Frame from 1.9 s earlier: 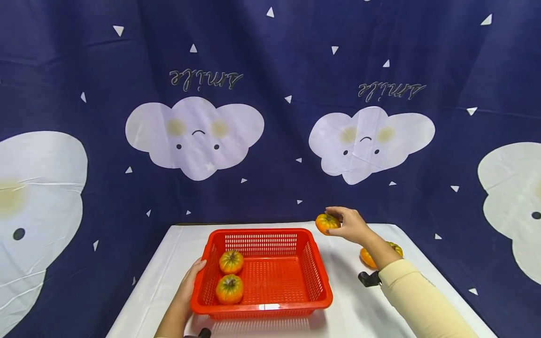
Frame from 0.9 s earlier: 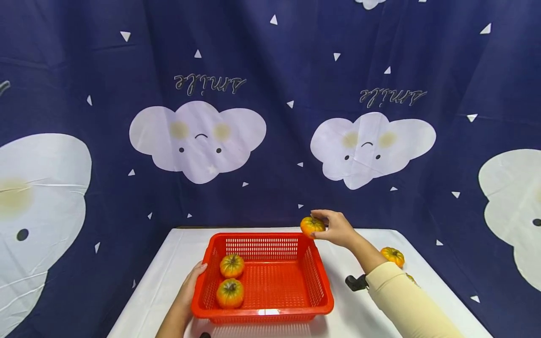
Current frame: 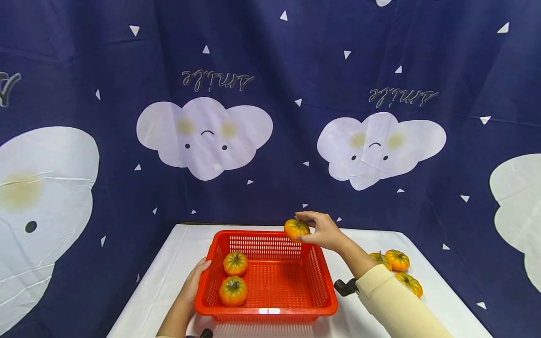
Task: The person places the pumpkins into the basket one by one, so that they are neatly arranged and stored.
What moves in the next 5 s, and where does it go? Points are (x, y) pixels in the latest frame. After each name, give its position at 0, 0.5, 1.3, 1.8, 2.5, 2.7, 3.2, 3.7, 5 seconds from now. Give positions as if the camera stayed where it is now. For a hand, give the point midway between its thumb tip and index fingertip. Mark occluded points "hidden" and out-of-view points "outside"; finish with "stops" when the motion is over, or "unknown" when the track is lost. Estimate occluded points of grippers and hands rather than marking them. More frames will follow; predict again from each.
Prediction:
small orange pumpkin: (296, 229) (284, 234) (268, 245) (265, 249) (258, 258) (257, 260) (257, 263) stops
right hand: (297, 228) (283, 233) (267, 242) (263, 247) (256, 257) (254, 259) (254, 263) (255, 264) (301, 228)

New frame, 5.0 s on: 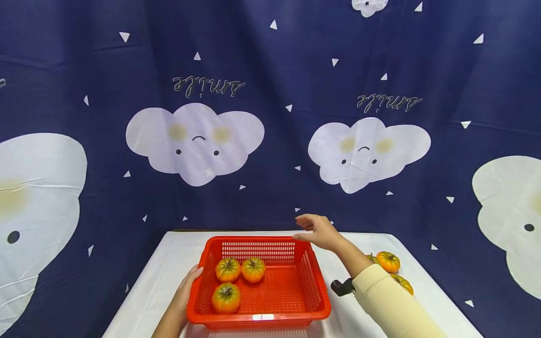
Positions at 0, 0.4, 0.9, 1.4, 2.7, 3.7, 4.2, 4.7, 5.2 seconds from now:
small orange pumpkin: (372, 260) (372, 260) (372, 260) (372, 260) (372, 260) (370, 264) (369, 264) (365, 259) (359, 252)
right hand: (294, 231) (317, 231) (343, 234) (360, 238) (371, 253) (368, 259) (367, 259) (363, 253) (356, 248)

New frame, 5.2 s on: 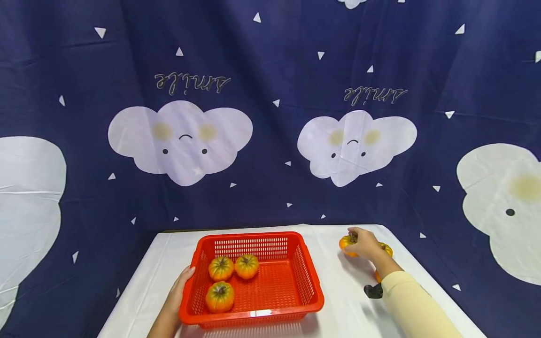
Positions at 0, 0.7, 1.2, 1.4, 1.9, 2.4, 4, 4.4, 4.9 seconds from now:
small orange pumpkin: (350, 245) (342, 238) (337, 237) (337, 237) (335, 234) (334, 231) (312, 228) (307, 227) (307, 229)
right hand: (348, 241) (340, 233) (335, 232) (334, 232) (333, 230) (332, 227) (310, 223) (306, 223) (305, 224)

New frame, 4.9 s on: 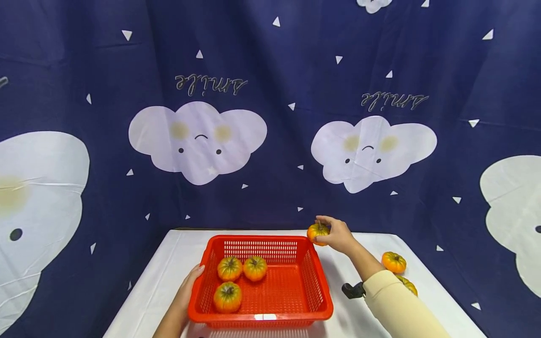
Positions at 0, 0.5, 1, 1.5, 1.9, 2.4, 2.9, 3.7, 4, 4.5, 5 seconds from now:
small orange pumpkin: (319, 234) (317, 233) (312, 235) (307, 237) (305, 238) (301, 241) (299, 241) (291, 240) (285, 241) (277, 249) (272, 259)
right hand: (316, 229) (314, 228) (309, 230) (304, 233) (301, 235) (298, 238) (296, 237) (286, 236) (280, 239) (272, 246) (267, 258)

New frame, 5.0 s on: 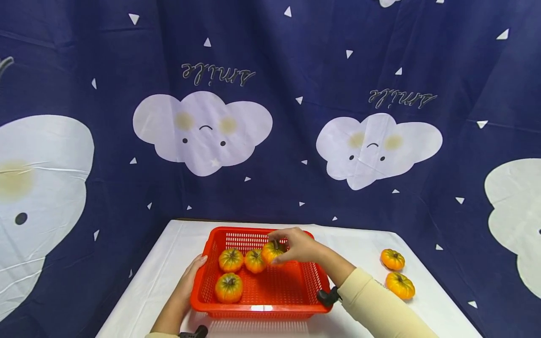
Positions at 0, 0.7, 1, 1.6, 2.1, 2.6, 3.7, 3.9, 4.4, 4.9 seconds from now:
small orange pumpkin: (274, 253) (271, 266) (268, 267) (259, 272) (257, 288) stops
right hand: (269, 252) (266, 264) (262, 266) (254, 272) (249, 285) (246, 275) (387, 232) (391, 244) (394, 252) (396, 258)

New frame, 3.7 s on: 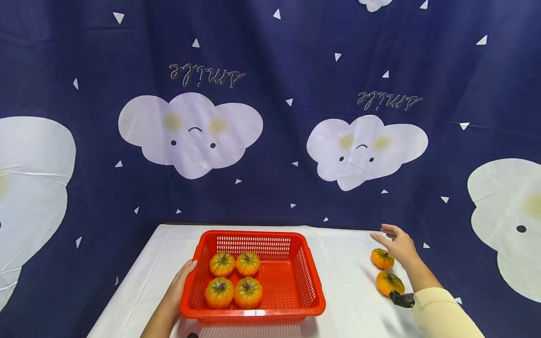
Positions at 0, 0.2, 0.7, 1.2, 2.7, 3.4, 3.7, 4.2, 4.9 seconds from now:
small orange pumpkin: (382, 258) (382, 258) (382, 258) (384, 259) (381, 257) (372, 252) (368, 250) (362, 250) (356, 244)
right hand: (377, 231) (381, 243) (384, 251) (386, 257) (383, 254) (373, 247) (368, 245) (362, 246) (356, 240)

